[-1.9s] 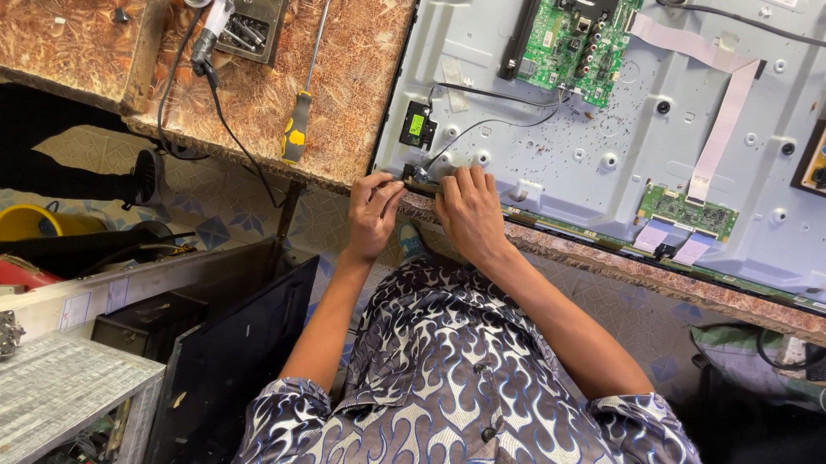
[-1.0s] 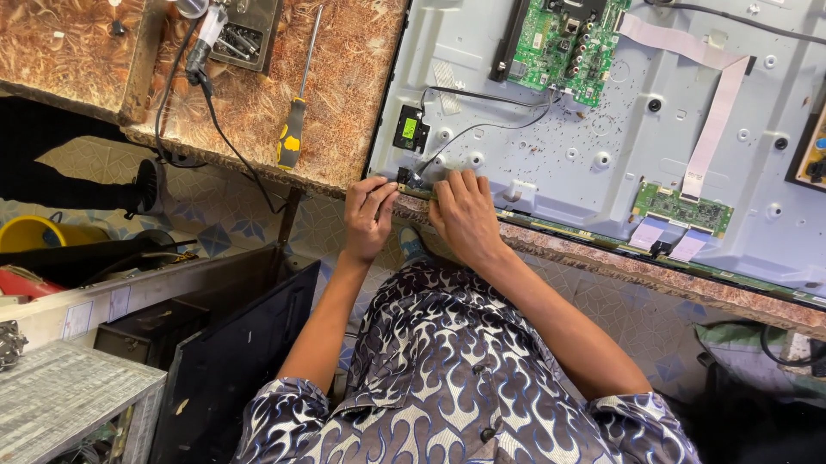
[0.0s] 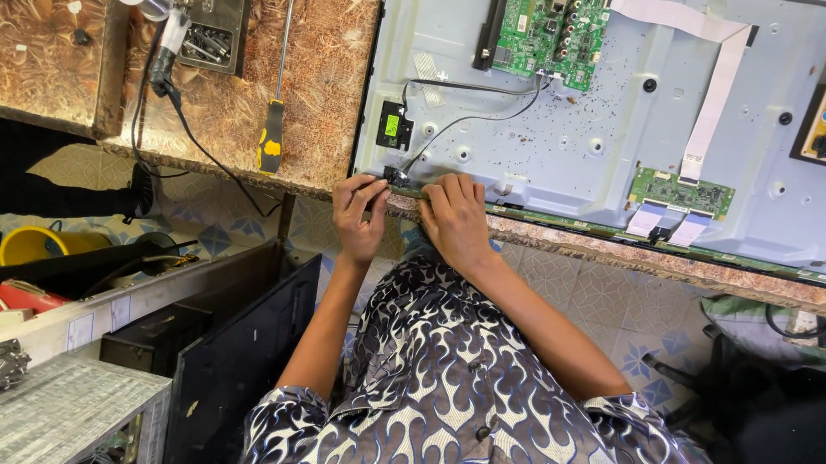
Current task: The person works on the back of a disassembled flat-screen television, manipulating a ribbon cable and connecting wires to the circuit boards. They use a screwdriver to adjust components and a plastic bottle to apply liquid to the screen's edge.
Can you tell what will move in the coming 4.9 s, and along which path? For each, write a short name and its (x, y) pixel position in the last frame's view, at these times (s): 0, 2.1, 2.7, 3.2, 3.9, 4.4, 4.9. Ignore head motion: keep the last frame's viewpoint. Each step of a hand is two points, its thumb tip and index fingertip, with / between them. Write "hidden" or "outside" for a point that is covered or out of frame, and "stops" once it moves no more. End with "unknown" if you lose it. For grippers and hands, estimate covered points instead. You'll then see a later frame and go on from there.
clear plastic bottle with white cap: hidden outside (590, 171) (497, 153) (491, 162) stops
small black module on a grey wire: (394, 175) (399, 122) (381, 76) stops
long narrow green circuit strip: (516, 214) (527, 203) (527, 203) (516, 200) (511, 201) stops
left hand: (387, 189)/(385, 180) (409, 127)/(395, 106) (377, 138)/(372, 130) (389, 175)/(400, 159) (394, 174)/(400, 173) stops
right hand: (424, 198)/(428, 197) (818, 131)/outside (577, 198)/(598, 147) (520, 177)/(510, 127) (525, 185)/(506, 146) (517, 188)/(496, 146) (518, 188)/(500, 148)

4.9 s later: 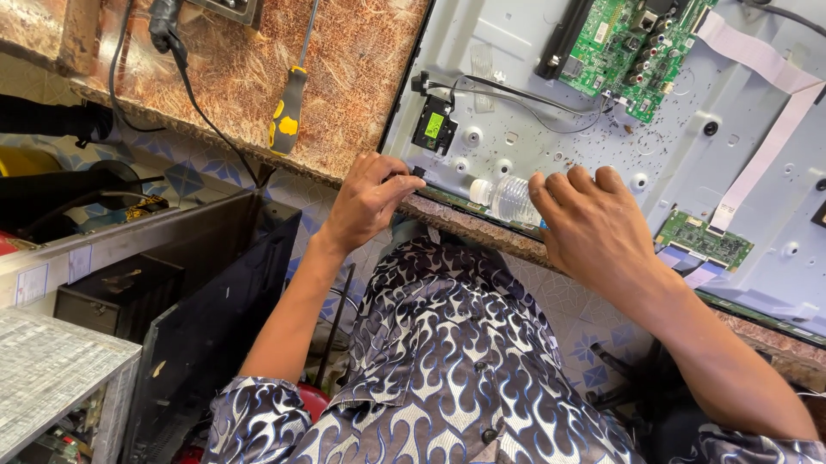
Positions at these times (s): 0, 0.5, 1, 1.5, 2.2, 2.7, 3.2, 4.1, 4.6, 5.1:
clear plastic bottle with white cap: (519, 201) (518, 198) (523, 202) (514, 238) (542, 226) (539, 260) (512, 264) (500, 267) (483, 283) (503, 280)
long narrow green circuit strip: (521, 228) (522, 228) (523, 228) (521, 222) (500, 213) (535, 224) (534, 224) (536, 225) (534, 226) (546, 228)
left hand: (414, 186)/(421, 186) (413, 186)/(421, 185) (411, 185)/(422, 185) (412, 183)/(424, 185) (412, 184)/(419, 185) (412, 184)/(416, 181) (408, 183)/(415, 178) (410, 181)/(415, 176) (414, 175)/(420, 171) (428, 171)/(428, 171)
right hand: (546, 231)/(536, 186) (539, 231)/(536, 183) (541, 240)/(545, 190) (530, 273)/(534, 226) (538, 259)/(564, 211) (535, 290)/(558, 244) (507, 294)/(525, 250) (499, 300)/(516, 256) (488, 311)/(496, 266) (505, 311)/(518, 269)

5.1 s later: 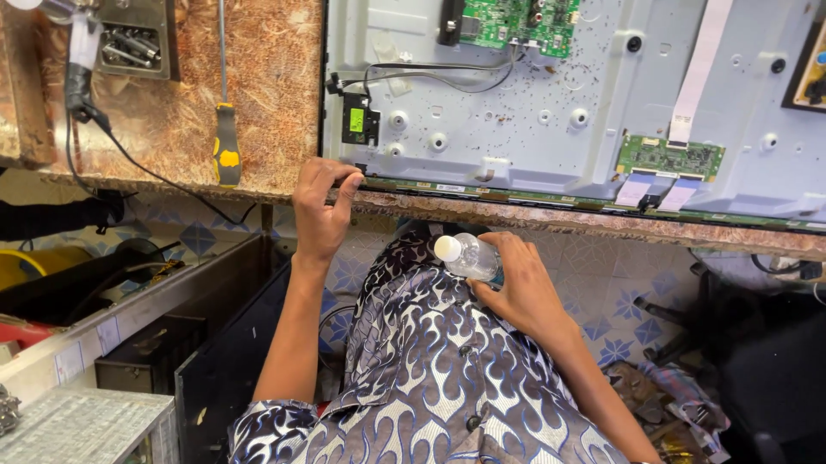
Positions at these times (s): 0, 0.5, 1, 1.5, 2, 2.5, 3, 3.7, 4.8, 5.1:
clear plastic bottle with white cap: (470, 256) (497, 254) (506, 261) (517, 271) (567, 285) (667, 271) (656, 258) (659, 252) (590, 183) (588, 184)
long narrow green circuit strip: (498, 196) (503, 194) (525, 193) (530, 193) (534, 193) (522, 196) (501, 194) (500, 196) (480, 193) (480, 193)
left hand: (358, 172)/(360, 172) (462, 196)/(465, 190) (514, 202)/(523, 194) (533, 218)/(545, 210) (555, 232)/(561, 223) (579, 207)/(589, 199) (560, 205)/(569, 202) (561, 211)/(571, 202) (559, 227)/(560, 225) (560, 227)/(561, 223)
right hand: (480, 286)/(482, 242) (499, 283)/(508, 239) (512, 290)/(517, 243) (516, 298)/(530, 255) (552, 304)/(579, 271) (639, 288)/(675, 259) (629, 271)/(669, 245) (630, 267)/(672, 242) (622, 186)/(601, 159) (623, 187)/(601, 160)

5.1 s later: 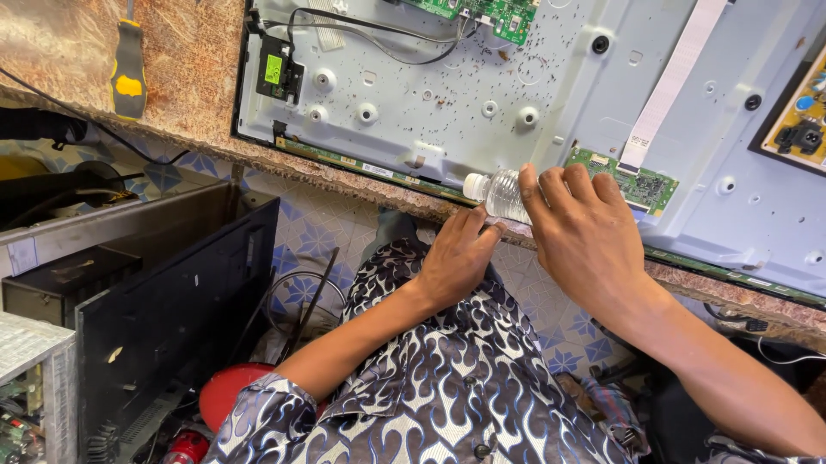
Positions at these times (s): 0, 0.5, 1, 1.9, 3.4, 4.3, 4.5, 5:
clear plastic bottle with white cap: (514, 195) (525, 197) (566, 223) (650, 252) (623, 242) (625, 246) (625, 246) (643, 252)
left hand: (490, 235)/(494, 230) (493, 234)/(497, 231) (498, 234)/(504, 224) (497, 214)/(508, 208) (481, 233)/(494, 233) (472, 243)/(484, 236) (476, 241)/(487, 233) (484, 242)/(496, 232)
right hand: (550, 206)/(530, 171) (548, 221)/(543, 175) (557, 250)/(583, 197) (612, 270)/(675, 241) (595, 262)/(651, 221) (598, 263)/(650, 229) (596, 263)/(650, 229) (613, 267)/(671, 238)

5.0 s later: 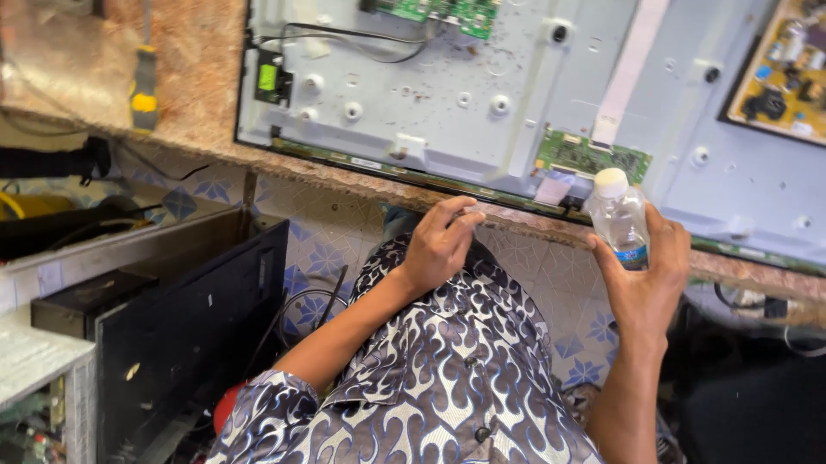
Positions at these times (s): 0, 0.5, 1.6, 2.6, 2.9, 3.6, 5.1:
clear plastic bottle with white cap: (619, 220) (712, 281) (785, 318) outside outside outside outside
long narrow green circuit strip: (729, 251) (729, 251) (729, 251) (725, 249) (711, 244) (712, 247) (723, 243)
left hand: (471, 227)/(481, 215) (539, 232)/(553, 222) (601, 221)/(603, 221) (808, 272)/outside (821, 266)/outside (817, 272)/outside outside
right hand: (594, 238)/(645, 204) (672, 279)/(727, 273) (741, 310)/(792, 313) outside outside outside outside

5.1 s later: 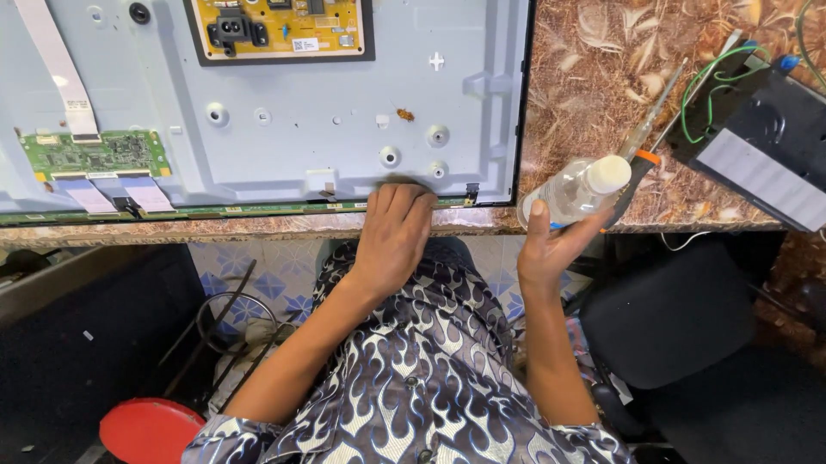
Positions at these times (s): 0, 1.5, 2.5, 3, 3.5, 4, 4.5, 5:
long narrow green circuit strip: (307, 208) (313, 215) (312, 226) (302, 229) (295, 215) (305, 220) (307, 221) (303, 228)
left hand: (427, 208)/(432, 201) (414, 218)/(422, 215) (404, 230)/(418, 227) (399, 234)/(412, 231) (415, 221)/(424, 220) (421, 219)/(431, 213) (423, 220)/(432, 214) (417, 224)/(427, 217)
right hand: (537, 201)/(605, 177) (549, 203)/(621, 176) (537, 200)/(604, 175) (542, 205)/(607, 187) (540, 200)/(608, 185) (545, 199)/(621, 188) (545, 198)/(625, 195) (534, 189)/(614, 188)

